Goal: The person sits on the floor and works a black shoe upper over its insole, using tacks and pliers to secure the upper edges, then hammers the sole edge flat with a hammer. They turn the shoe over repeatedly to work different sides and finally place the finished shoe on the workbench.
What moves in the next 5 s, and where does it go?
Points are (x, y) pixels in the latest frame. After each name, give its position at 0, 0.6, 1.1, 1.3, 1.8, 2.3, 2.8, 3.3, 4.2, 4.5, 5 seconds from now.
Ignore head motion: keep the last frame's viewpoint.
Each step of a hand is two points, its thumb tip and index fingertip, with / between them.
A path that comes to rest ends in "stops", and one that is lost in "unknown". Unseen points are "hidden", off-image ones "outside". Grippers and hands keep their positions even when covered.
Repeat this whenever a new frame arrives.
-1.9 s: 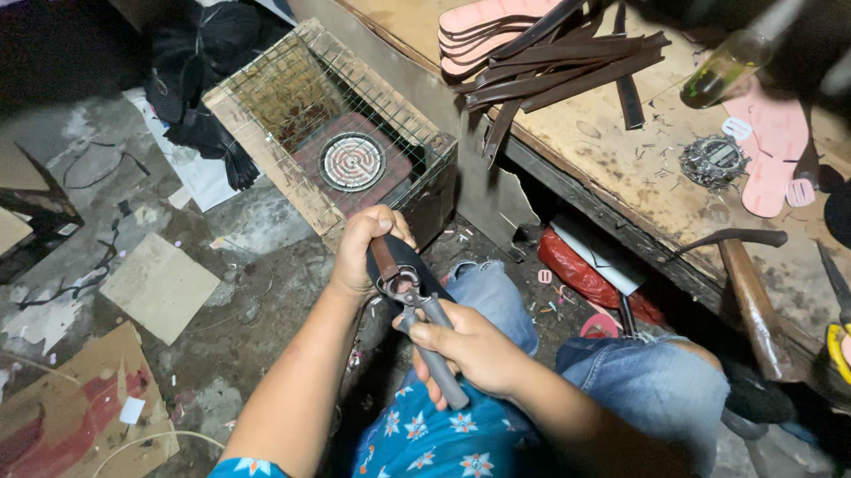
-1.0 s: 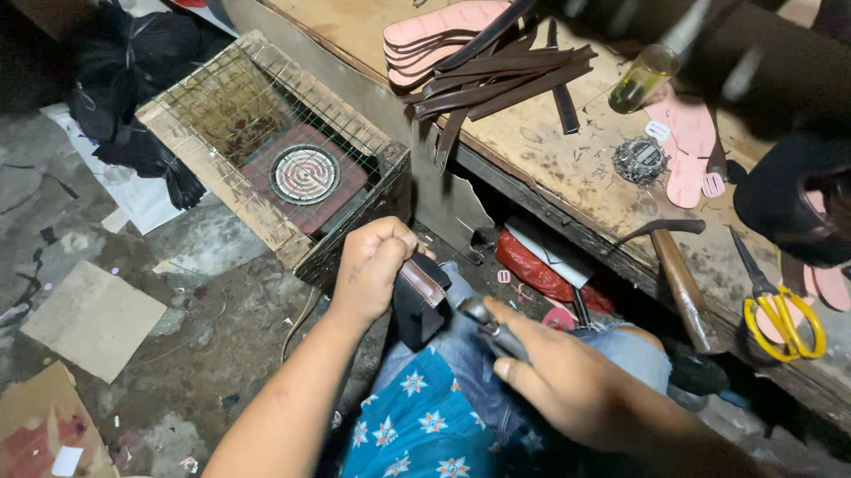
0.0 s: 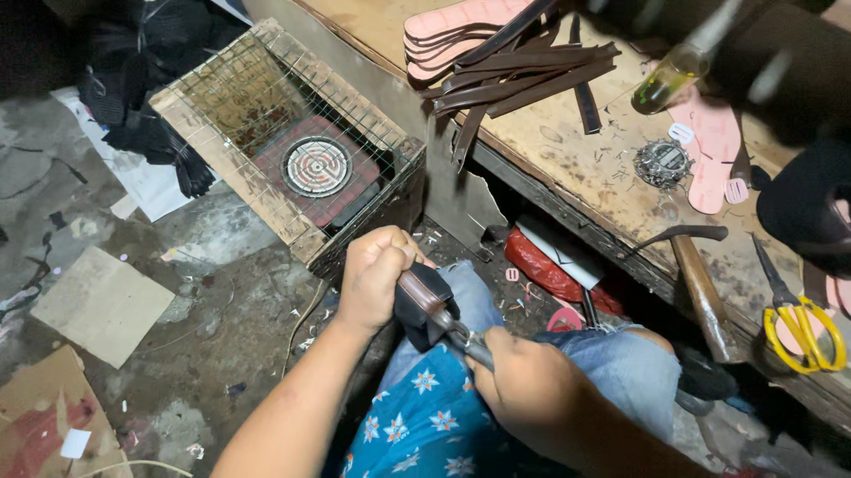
black shoe with pink insole on a last: (423, 305) (405, 292) (408, 297) (407, 300) (411, 298) (430, 305) (415, 299) (411, 304) (394, 310) (392, 314) (392, 317)
metal pincer pliers: (469, 345) (423, 312) (422, 328) (425, 328) (439, 334) (462, 337) (438, 327) (422, 336) (401, 346) (396, 350) (395, 356)
left hand: (402, 256)/(405, 268) (380, 283)/(392, 248) (378, 294)/(396, 265) (384, 294)/(401, 269) (384, 303)/(398, 259) (413, 310)/(416, 266) (400, 302)/(408, 273) (392, 305)/(399, 279) (360, 316)/(370, 291) (362, 320)/(368, 294) (358, 325)/(357, 296)
right hand: (474, 372)/(484, 356) (427, 332)/(438, 314) (425, 349)/(444, 334) (428, 359)/(428, 329) (437, 365)/(433, 310) (473, 359)/(475, 315) (445, 354)/(445, 305) (442, 358)/(446, 312) (394, 373)/(399, 346) (397, 376)/(405, 353) (387, 377)/(391, 373)

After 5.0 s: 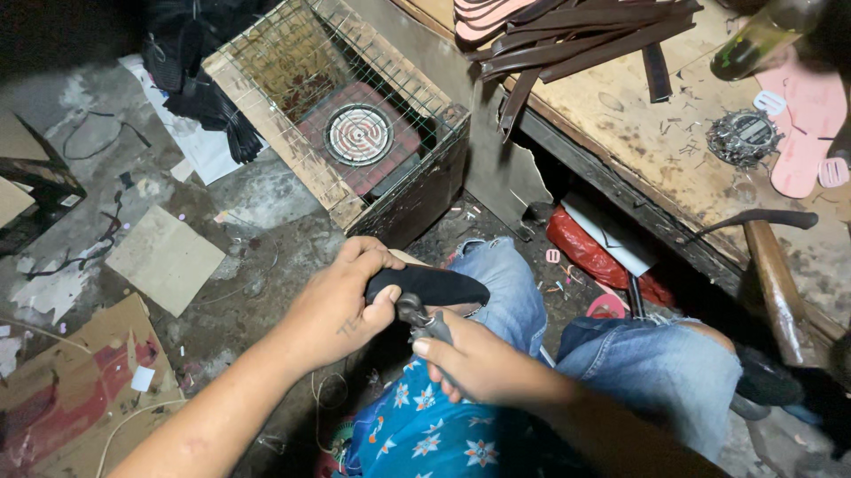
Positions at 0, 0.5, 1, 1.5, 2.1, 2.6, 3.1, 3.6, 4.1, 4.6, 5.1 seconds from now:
black shoe with pink insole on a last: (427, 288) (417, 291) (428, 270) (599, 330) (628, 361) (638, 352) (648, 357) (660, 364) (595, 377) (598, 389) (586, 381)
metal pincer pliers: (428, 328) (440, 346) (485, 352) (664, 378) (653, 392) (651, 383) (664, 404) (672, 410) (629, 411) (641, 418) (615, 393)
left hand: (392, 294)/(393, 265) (375, 281)/(367, 261) (408, 280)/(390, 216) (614, 344)/(681, 277) (647, 373)/(681, 337) (649, 368)/(681, 350) (657, 380)/(683, 361) (669, 396)/(695, 372) (643, 359)/(664, 357) (629, 394)/(660, 389) (605, 382)/(628, 356)
right hand: (419, 348)/(423, 344) (438, 370)/(442, 341) (472, 374)/(470, 346) (648, 400)/(664, 364) (659, 413)/(668, 410) (663, 410)/(671, 402) (638, 414)/(654, 409) (661, 426)/(678, 421) (620, 423)/(630, 393) (638, 445)/(637, 416) (636, 416)/(647, 409)

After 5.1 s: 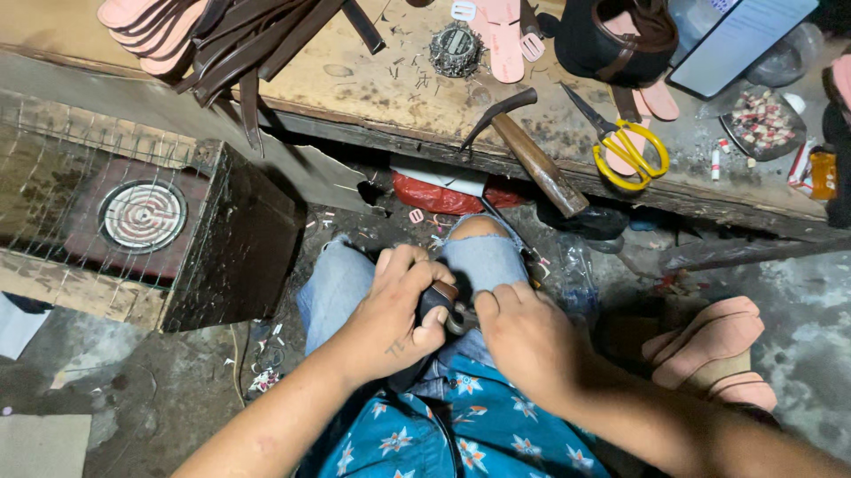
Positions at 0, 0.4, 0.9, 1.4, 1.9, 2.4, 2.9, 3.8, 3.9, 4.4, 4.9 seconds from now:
black shoe with pink insole on a last: (425, 327) (417, 308) (422, 281) (415, 279) (413, 272) (407, 274) (400, 275) (399, 277) (397, 273) stops
metal pincer pliers: (465, 316) (501, 365) (511, 371) stops
wooden-handled cobbler's hammer: (527, 149) (527, 149) (532, 147) (562, 271) (540, 290) (589, 269) (520, 284) (495, 283) (498, 278) (519, 254) (503, 279)
left hand: (440, 317)/(446, 283) (433, 308)/(427, 244) (462, 293)/(487, 251) (466, 271)/(481, 241) (461, 267)/(476, 242) (442, 302)/(442, 236) (436, 301)/(437, 239) (439, 298)/(426, 242) (440, 298)/(436, 235) (437, 286)/(433, 230) (437, 288)/(432, 237)
right hand: (490, 322)/(494, 312) (500, 372)/(495, 322) (538, 198)/(557, 172) (545, 284)/(536, 270) (515, 298)/(522, 264) (566, 306)/(574, 268) (531, 317)/(550, 294) (513, 309)/(531, 289) (516, 319)/(532, 293) (547, 316)/(553, 260) (517, 316)/(515, 266)

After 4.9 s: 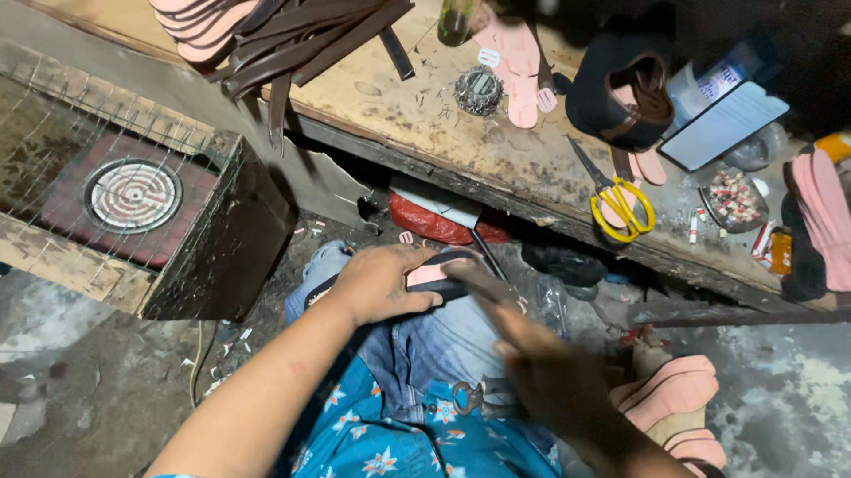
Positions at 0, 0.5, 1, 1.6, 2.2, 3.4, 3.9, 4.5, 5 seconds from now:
black shoe with pink insole on a last: (396, 283) (392, 288) (327, 271) (284, 292) (320, 297) (299, 309) (337, 339) (354, 348) (306, 282)
wooden-handled cobbler's hammer: (503, 308) (510, 303) (507, 289) (409, 284) (530, 324) (478, 270) (490, 283) (486, 284) (492, 229)
left hand: (433, 309)/(433, 260) (465, 313)/(447, 268) (346, 287)/(328, 224) (308, 302)/(274, 243) (188, 265)/(234, 268) (255, 253)/(308, 255) (279, 277)/(358, 298) (300, 277)/(377, 303) (331, 286)/(297, 231)
right hand: (508, 345)/(512, 297) (521, 351)/(529, 298) (515, 345)/(519, 292) (444, 346)/(449, 284) (413, 328)/(402, 298) (473, 305)/(460, 266) (489, 307)/(487, 277) (492, 328)/(481, 285) (479, 285)/(482, 225)

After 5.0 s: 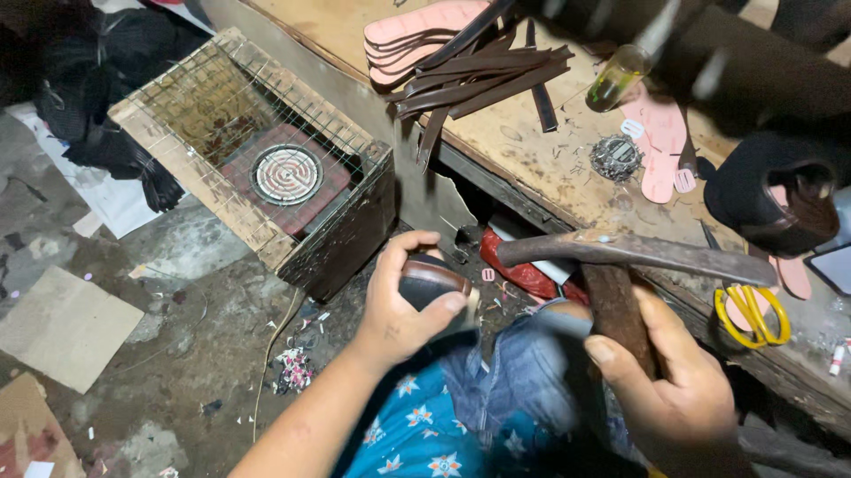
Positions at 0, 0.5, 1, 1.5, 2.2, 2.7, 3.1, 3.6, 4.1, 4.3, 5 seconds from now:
black shoe with pink insole on a last: (435, 292) (424, 284) (486, 329) (512, 333) (513, 345) (508, 324) (506, 320) (513, 335) (509, 309) (508, 305) (495, 370)
wooden-handled cobbler's hammer: (617, 295) (576, 292) (611, 321) (622, 372) (581, 341) (584, 382) (584, 376) (634, 383) (589, 376) (604, 376) (585, 375)
left hand: (458, 302)/(437, 246) (410, 251)/(391, 223) (452, 333)/(451, 292) (468, 328)/(469, 310) (495, 368)/(499, 321) (501, 326)/(488, 301) (502, 322)/(488, 302) (502, 353)/(497, 316) (528, 286)/(491, 276) (526, 280)/(487, 272) (482, 408)/(505, 334)
right hand: (591, 344)/(605, 288) (560, 338)/(581, 291) (600, 360)/(608, 329) (620, 413)/(642, 373) (583, 372)/(592, 327) (581, 421)/(588, 389) (584, 406)/(589, 380) (626, 420)/(628, 390) (583, 399)/(595, 370) (597, 399)/(614, 365) (595, 429)/(603, 379)

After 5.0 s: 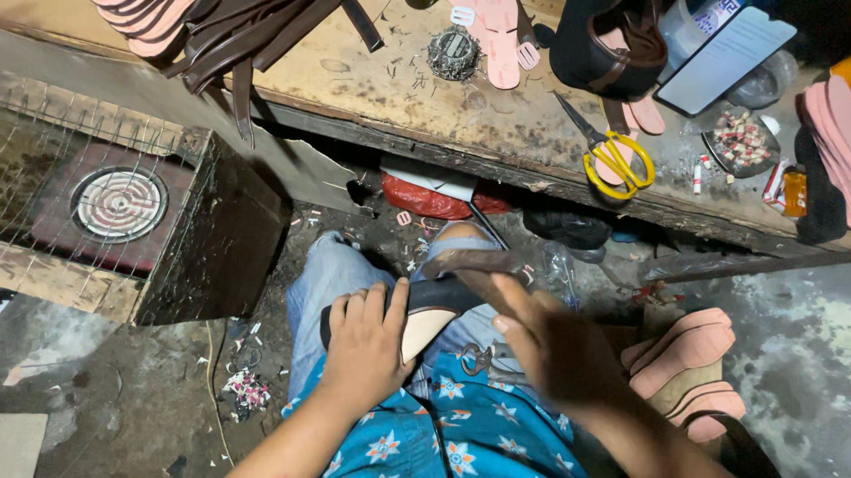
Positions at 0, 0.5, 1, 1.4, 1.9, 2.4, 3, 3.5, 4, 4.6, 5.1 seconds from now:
black shoe with pink insole on a last: (407, 316) (403, 297) (373, 289) (384, 319) (339, 327) (333, 333) (319, 342) (304, 310) (288, 328) (271, 359) (217, 311)
wooden-handled cobbler's hammer: (489, 284) (569, 272) (515, 269) (441, 204) (407, 270) (402, 303) (422, 221) (404, 231) (409, 246) (530, 137) (539, 138)
left hand: (410, 356)/(402, 278) (386, 344)/(361, 264) (370, 338)/(321, 261) (362, 321)/(357, 285) (283, 237)/(321, 226) (280, 247)/(319, 227) (315, 309)/(317, 243) (324, 345)/(313, 251) (277, 342)/(268, 286) (167, 301)/(220, 281) (144, 299)/(165, 239)
right hand: (511, 330)/(507, 279) (578, 315)/(590, 266) (508, 313)/(518, 255) (413, 252)/(420, 214) (422, 302)/(411, 268) (411, 323)/(408, 290) (424, 255)/(420, 209) (436, 280)/(426, 226) (407, 298)/(399, 263) (539, 160)/(539, 120) (507, 344)/(504, 328)

